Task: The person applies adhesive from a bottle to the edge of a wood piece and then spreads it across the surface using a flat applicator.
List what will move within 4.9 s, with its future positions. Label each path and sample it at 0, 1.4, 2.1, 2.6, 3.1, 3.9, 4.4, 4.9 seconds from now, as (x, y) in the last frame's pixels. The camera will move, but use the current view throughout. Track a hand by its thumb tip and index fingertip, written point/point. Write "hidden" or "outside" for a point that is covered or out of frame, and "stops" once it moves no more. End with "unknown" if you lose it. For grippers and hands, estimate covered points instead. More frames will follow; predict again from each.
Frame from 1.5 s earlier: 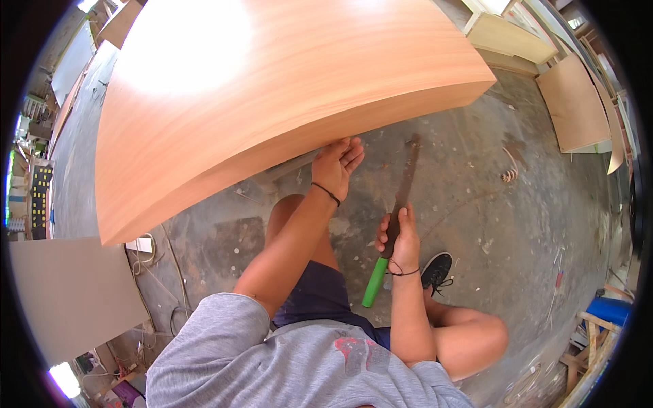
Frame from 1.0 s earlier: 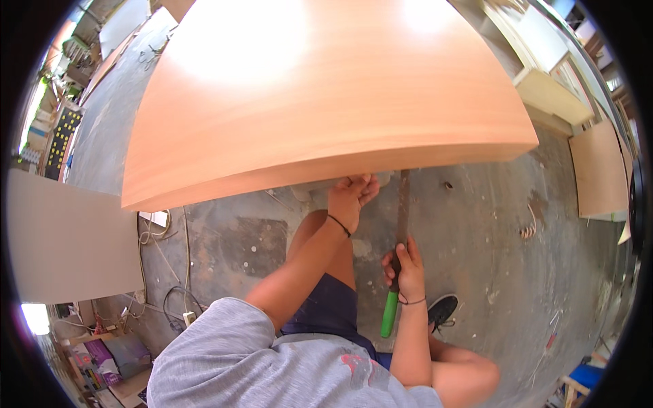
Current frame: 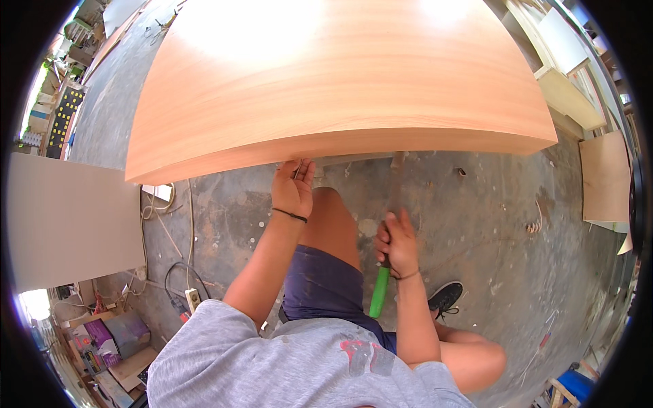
left hand: (292, 159)/(291, 153) (291, 156)/(290, 142) (284, 157)/(284, 142) (276, 192)/(274, 189) (261, 387)/(260, 389) (143, 353)/(175, 355) (74, 220)/(93, 233) (85, 153)/(92, 171)
right hand: (392, 211)/(387, 207) (495, 331)/(489, 332) (500, 311)/(501, 313) (517, 206)/(516, 202) (426, 322)/(420, 314) (292, 182)/(307, 191) (230, 192)/(241, 206) (204, 100)/(199, 111)

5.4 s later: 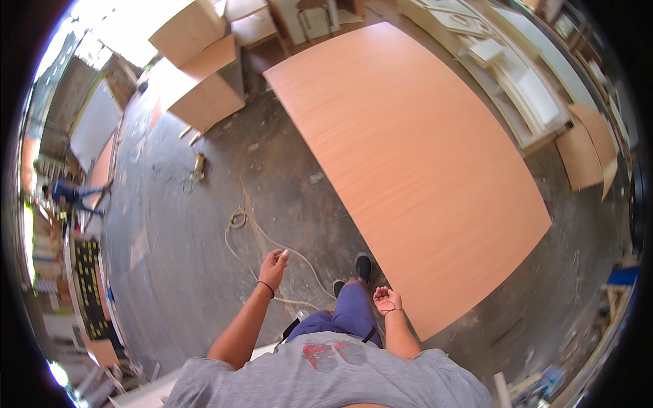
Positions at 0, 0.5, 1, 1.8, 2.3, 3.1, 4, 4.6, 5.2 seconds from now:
large laminated wooden panel: (408, 163) (411, 166) (411, 166) (407, 166) (402, 159) (409, 148) (419, 150) (433, 155) (433, 147)
left hand: (285, 251)/(283, 250) (335, 179)/(326, 157) (361, 152)/(367, 132) (331, 160)/(350, 143) (341, 157)/(352, 136) (358, 141)/(366, 124) (363, 133)/(372, 120) (369, 129)/(387, 119) (391, 125)/(405, 114)
right hand: (388, 287)/(385, 287) (372, 278)/(366, 272) (362, 253)/(362, 241) (364, 270)/(365, 259) (372, 260)/(371, 248) (390, 243)/(388, 232) (395, 242)/(394, 231) (411, 238)/(412, 226) (432, 236)/(431, 223)

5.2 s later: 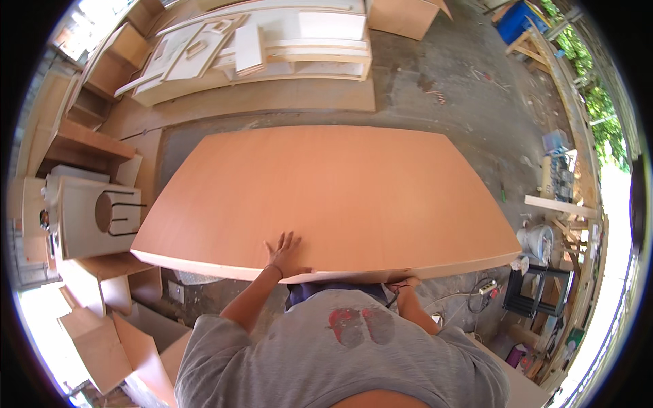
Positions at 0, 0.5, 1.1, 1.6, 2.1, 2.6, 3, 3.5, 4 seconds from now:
large laminated wooden panel: (326, 199) (311, 196) (296, 167) (328, 157) (360, 93) (352, 63) (329, 48) (332, 46) (335, 41)
left hand: (312, 272)/(297, 238) (319, 253)/(302, 216) (198, 187)/(200, 195) (192, 182)/(196, 181) (171, 108)/(175, 111) (184, 69)/(184, 73) (193, 67)/(194, 71) (192, 65)/(195, 71) (198, 60)/(167, 72)
right hand: (416, 266)/(403, 258) (427, 251)/(413, 243) (455, 180)/(436, 176) (448, 173)/(442, 174) (425, 99)/(422, 101) (414, 53)/(415, 57) (427, 54)/(431, 60) (435, 64)/(432, 68) (460, 78)/(460, 86)

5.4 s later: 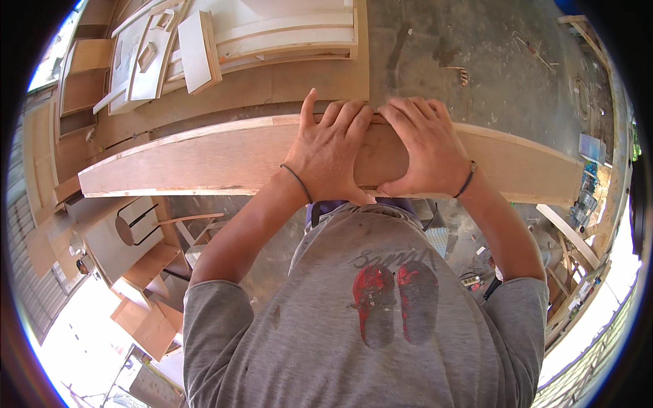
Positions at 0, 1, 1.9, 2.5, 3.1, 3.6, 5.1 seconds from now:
large laminated wooden panel: (332, 158) (349, 151) (394, 153) (362, 158) (361, 183) (340, 183) (201, 154)
left hand: (368, 196)/(365, 108) (308, 192)/(271, 105) (287, 183)/(303, 122) (292, 197)/(302, 144) (288, 220)/(292, 179) (309, 235)/(310, 187) (136, 159)/(142, 158)
right hand: (384, 180)/(385, 110) (550, 182)/(569, 184) (544, 188)/(546, 180) (548, 200)/(549, 192) (530, 230)/(528, 217) (534, 235)/(529, 222) (290, 180)/(254, 136)

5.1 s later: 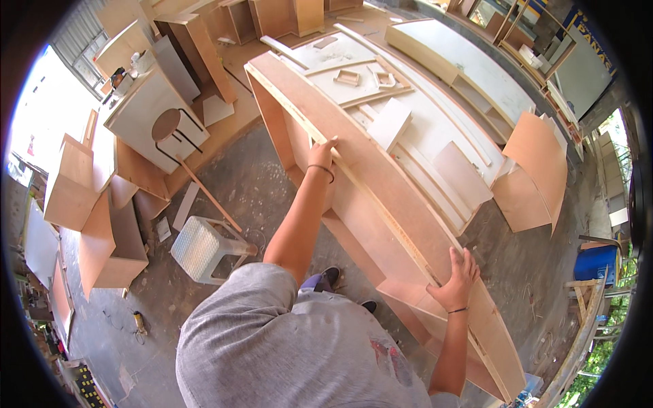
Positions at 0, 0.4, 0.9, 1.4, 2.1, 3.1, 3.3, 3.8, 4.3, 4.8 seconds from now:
large laminated wooden panel: (388, 209) (372, 207) (362, 213) (348, 224) (367, 239) (403, 271) (411, 276) (431, 287) stops
left hand: (334, 137)/(333, 141) (327, 148)/(326, 151) (314, 163)/(316, 161) (291, 157)/(295, 168) (280, 157)/(279, 150) (333, 155)/(332, 144) (395, 211)/(403, 194) (386, 345)/(406, 331) (379, 390)/(395, 372) (384, 367)/(376, 351)
right hand: (430, 284)/(452, 246) (432, 292)/(451, 259) (427, 301)/(447, 270) (405, 311)/(441, 276) (403, 303)/(439, 277) (413, 314)/(443, 306) (387, 350)/(412, 349) (316, 404)/(322, 407) (303, 405)/(305, 407) outside

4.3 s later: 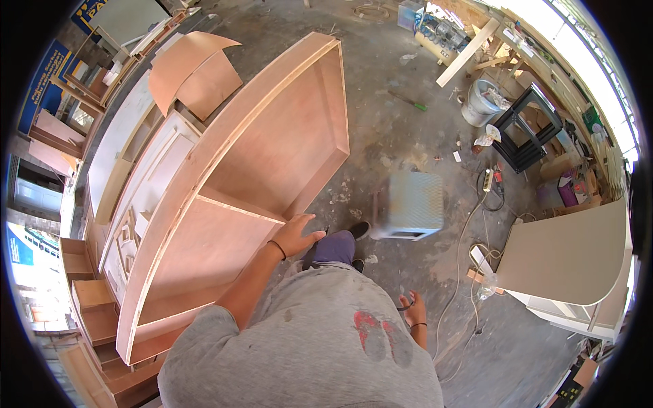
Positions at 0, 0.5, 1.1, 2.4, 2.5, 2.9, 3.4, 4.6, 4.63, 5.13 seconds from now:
large laminated wooden panel: (235, 194) (235, 194) (235, 194) (235, 194) (235, 194) (235, 194) (235, 194) (287, 199) (288, 199) (267, 189)
left hand: (322, 236)/(311, 217) (320, 223)/(317, 228) (343, 122)/(340, 116) (337, 93)/(324, 81) (357, 98)/(345, 90) (379, 122)/(378, 143) (368, 112)/(348, 121) (358, 79)/(351, 85) (357, 79)/(351, 85) (342, 73)/(337, 90)
right hand: (400, 296)/(410, 289) (407, 247)/(414, 243) (425, 237)/(427, 237) (450, 167)/(449, 169) (451, 173)/(450, 176) (454, 172)/(453, 175) (430, 110)/(427, 109) (332, 58)/(307, 61) (332, 59)/(308, 62) (335, 65)/(310, 66)

